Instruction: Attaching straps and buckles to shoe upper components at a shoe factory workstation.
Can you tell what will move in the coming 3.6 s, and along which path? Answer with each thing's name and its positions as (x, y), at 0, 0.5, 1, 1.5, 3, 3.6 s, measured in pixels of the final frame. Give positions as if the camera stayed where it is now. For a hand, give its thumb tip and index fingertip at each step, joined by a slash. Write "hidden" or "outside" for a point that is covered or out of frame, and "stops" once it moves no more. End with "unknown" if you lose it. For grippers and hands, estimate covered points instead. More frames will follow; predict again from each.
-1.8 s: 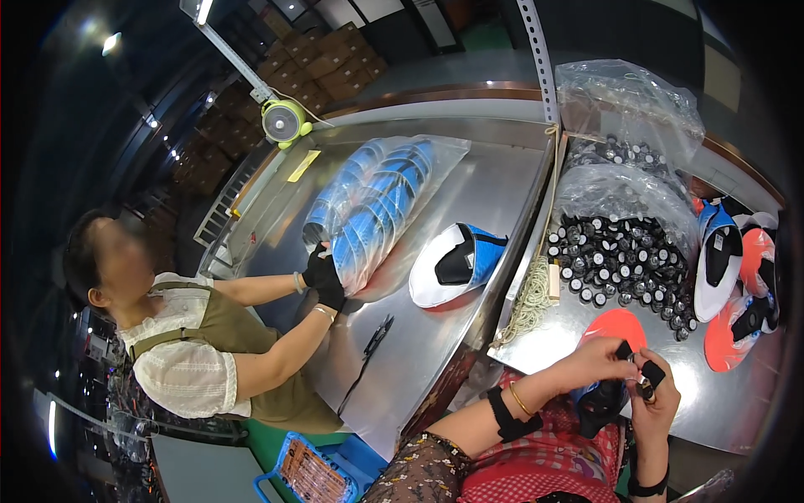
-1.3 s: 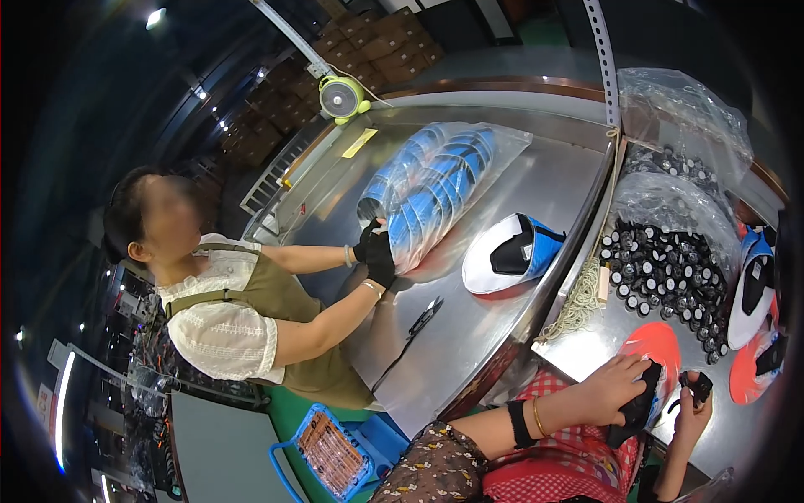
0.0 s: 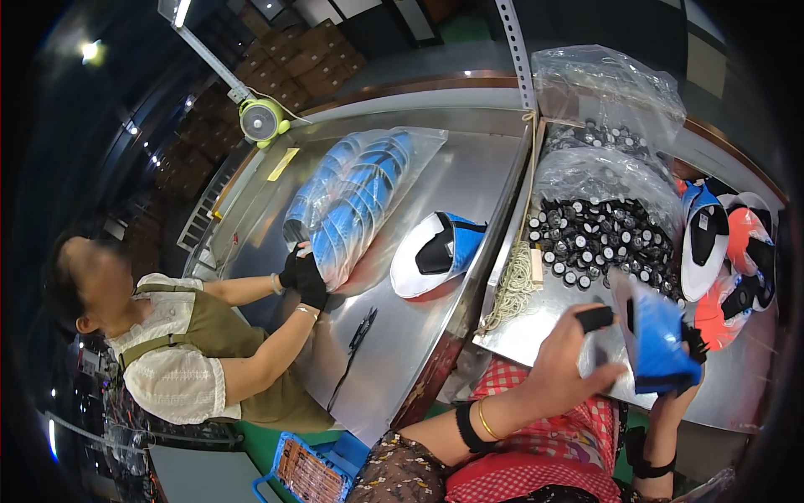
red and blue shoe upper: (656, 337) (396, 252) (401, 260) stops
red and blue shoe upper: (725, 308) (725, 308) (725, 308) (720, 309) (611, 345) (623, 344)
small yellow-handled pliers: hidden (665, 361) (728, 339) hidden (671, 356) (661, 360)
left hand: (619, 365)/(606, 316) (458, 257)/(433, 249) (538, 319)/(541, 295) (565, 347)/(574, 325) (589, 330)/(593, 328) (569, 299)/(562, 286)
right hand: (680, 354)/(682, 337) (647, 357)/(648, 341) (721, 331)/(728, 330) (729, 323)/(735, 322) (652, 359)/(636, 356) (635, 358)/(641, 338)

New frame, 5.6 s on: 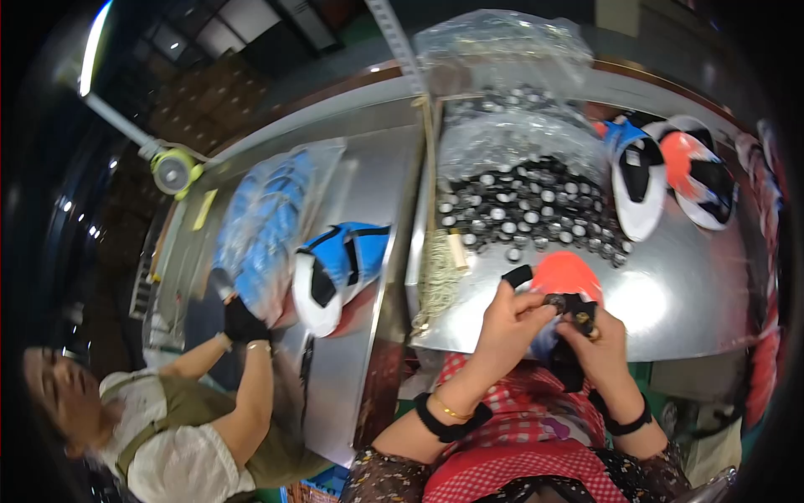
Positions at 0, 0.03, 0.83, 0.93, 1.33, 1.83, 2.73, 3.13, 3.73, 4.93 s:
red and blue shoe upper: (564, 312) (565, 313) (562, 318) (570, 318) (552, 321) (530, 321) (533, 339) (533, 339) (519, 343) (536, 342)
small yellow-handled pliers: (588, 327) (590, 325) (646, 316) (628, 334) (593, 345) (574, 341) (586, 335) (598, 329) (564, 340) (567, 344)
round black dial buckle: (554, 303) (552, 298) hidden hidden hidden hidden (545, 323) (533, 316) hidden (526, 330)
left hand: (540, 312)/(528, 278) (542, 308)/(528, 274) (551, 327)/(537, 311) (565, 324)/(553, 309) (552, 326)/(540, 313) (537, 328)/(527, 315) (542, 330)/(540, 301) (531, 324)/(527, 296) (495, 322)/(494, 298) (526, 333)/(526, 301)
right hand: (560, 329)/(566, 322) (564, 327)/(569, 320) (631, 315)/(631, 308) (618, 338)/(617, 320) (578, 342)/(582, 341) (556, 345)/(560, 341) (566, 333)/(569, 331) (574, 322)/(574, 319) (540, 335)/(556, 338) (544, 348)/(544, 340)

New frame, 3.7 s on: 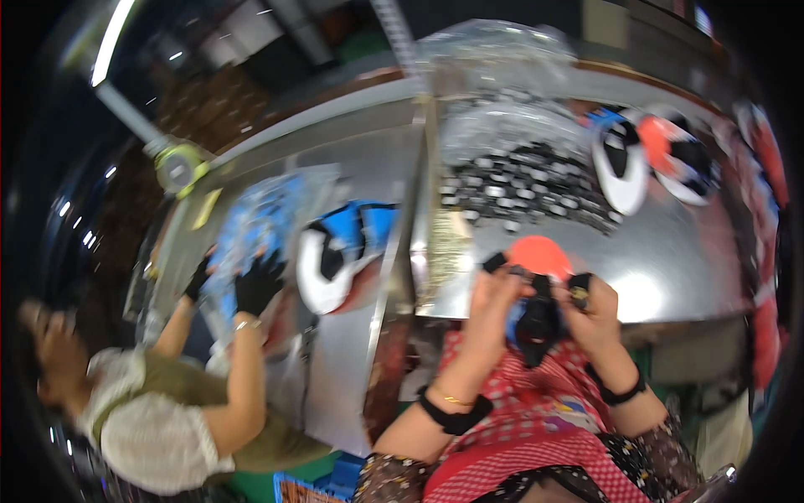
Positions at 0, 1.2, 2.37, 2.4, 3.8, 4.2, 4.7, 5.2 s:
red and blue shoe upper: (536, 299) (553, 296) (550, 296) (550, 296) (535, 308) (548, 279) (553, 285) (560, 290)
small yellow-handled pliers: (579, 296) (582, 300) (587, 294) (587, 293) (565, 282) (618, 237) (628, 272) (604, 274)
left hand: (514, 275)/(511, 258) (543, 284)/(541, 257) (552, 294)/(544, 265) (554, 294)/(546, 265) (541, 302)/(533, 268) (552, 296)/(545, 267) (556, 249)/(551, 255) (566, 264)/(566, 262)
right hand: (556, 291)/(572, 295) (561, 302)/(560, 297) (564, 291)/(569, 291) (564, 289)/(569, 289) (551, 283)/(559, 280) (593, 237)/(596, 237) (610, 252)/(619, 249) (579, 276)/(580, 271)

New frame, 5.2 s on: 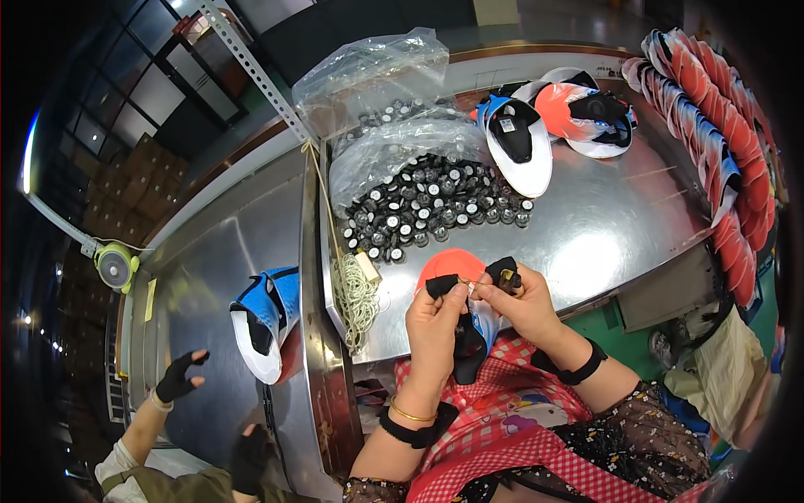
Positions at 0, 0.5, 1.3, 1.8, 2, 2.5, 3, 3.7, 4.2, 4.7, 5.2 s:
red and blue shoe upper: (465, 312) (462, 315) (450, 322) (444, 319) (461, 318) (464, 318) (461, 308) (452, 318) stops
small yellow-handled pliers: (509, 279) (489, 292) (504, 269) (486, 298) (506, 275) (510, 281) (480, 379) (529, 265) (502, 298) (514, 279) (495, 300)
left hand: (463, 285)/(463, 281) (459, 286)/(458, 284) (469, 298)/(476, 293) (466, 297)/(467, 290) (470, 289)/(469, 284) (468, 287)/(470, 290) (436, 269)/(447, 276) (478, 285)/(484, 291) (481, 289)/(482, 288) (465, 288)/(467, 284) (475, 289)/(475, 290)
right hand: (481, 291)/(482, 285) (491, 304)/(497, 283) (517, 268)/(514, 260) (465, 302)/(467, 290) (479, 283)/(485, 276) (486, 286)/(493, 281) (486, 361)/(485, 358) (501, 272)/(507, 268) (499, 289)/(499, 280) (486, 290)/(488, 289) (504, 305)/(500, 291)

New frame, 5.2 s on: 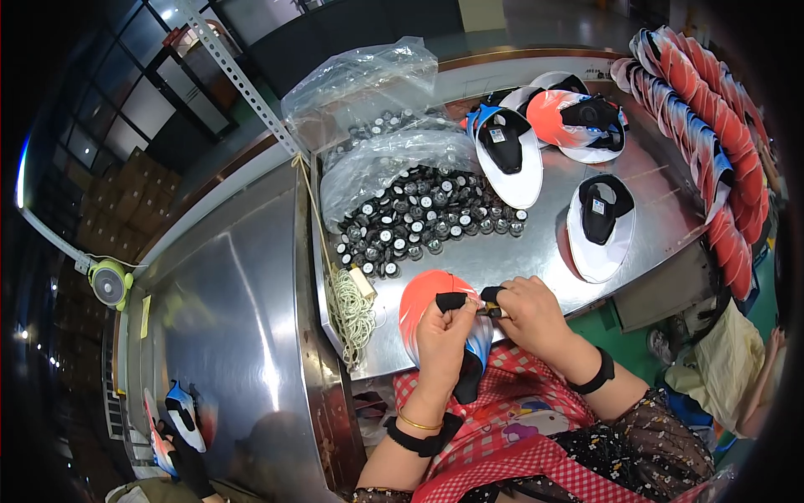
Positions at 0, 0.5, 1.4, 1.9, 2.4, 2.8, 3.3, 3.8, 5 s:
red and blue shoe upper: (445, 332) (437, 337) (439, 340) (431, 347) (429, 346) (430, 348) (428, 348) (426, 346) (455, 320)
small yellow-handled pliers: (491, 311) (495, 289) (479, 288) (477, 301) (483, 323) (482, 328) (481, 327) (477, 323) (475, 324)
left hand: (471, 302)/(471, 302) (464, 305)/(466, 304) (452, 302)/(470, 305) (454, 312)/(474, 322) (465, 329)/(476, 346) (469, 334)/(478, 352) (471, 332)/(479, 347) (452, 315)/(455, 310) (432, 260)/(437, 259)
right hand: (501, 315)/(496, 302) (510, 295)/(508, 285) (487, 285)/(475, 272) (477, 305)/(469, 285) (490, 308)/(470, 327) (489, 313)/(477, 320) (484, 317)/(475, 319) (457, 345)/(457, 338) (455, 339)/(461, 340)

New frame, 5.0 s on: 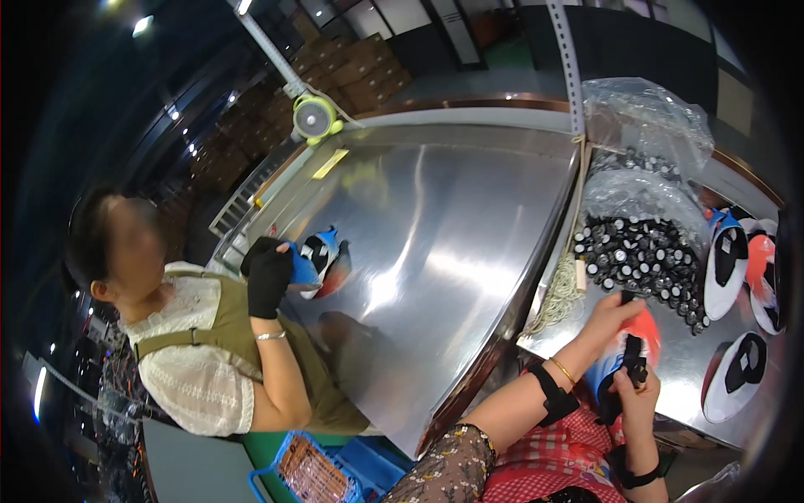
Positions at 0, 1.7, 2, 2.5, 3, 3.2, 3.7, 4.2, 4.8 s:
red and blue shoe upper: (624, 358) (625, 366) (634, 376) (497, 265) (509, 258) stops
red and blue shoe upper: (735, 376) (735, 376) (735, 376) (736, 371) (678, 396) (666, 369) (660, 345) (668, 346) (664, 351)
small yellow-handled pliers: (638, 372) (647, 373) (646, 393) (734, 383) (725, 393) (718, 393) (641, 382) (654, 359) (678, 380)
left hand: (641, 301)/(641, 303) (608, 385)/(614, 372) (616, 379)/(622, 367) (492, 270)/(477, 258) (637, 381)/(656, 352) (628, 389)/(631, 385) (619, 316)/(608, 303) (594, 289)/(596, 278) (605, 299)/(608, 292)
right hand: (618, 372)/(619, 377) (631, 384)/(638, 371) (631, 394)/(645, 372) (729, 380)/(740, 378) (710, 398)/(731, 369) (709, 380)/(717, 360) (641, 387)/(647, 379) (649, 360)/(656, 352) (668, 367)/(670, 365)

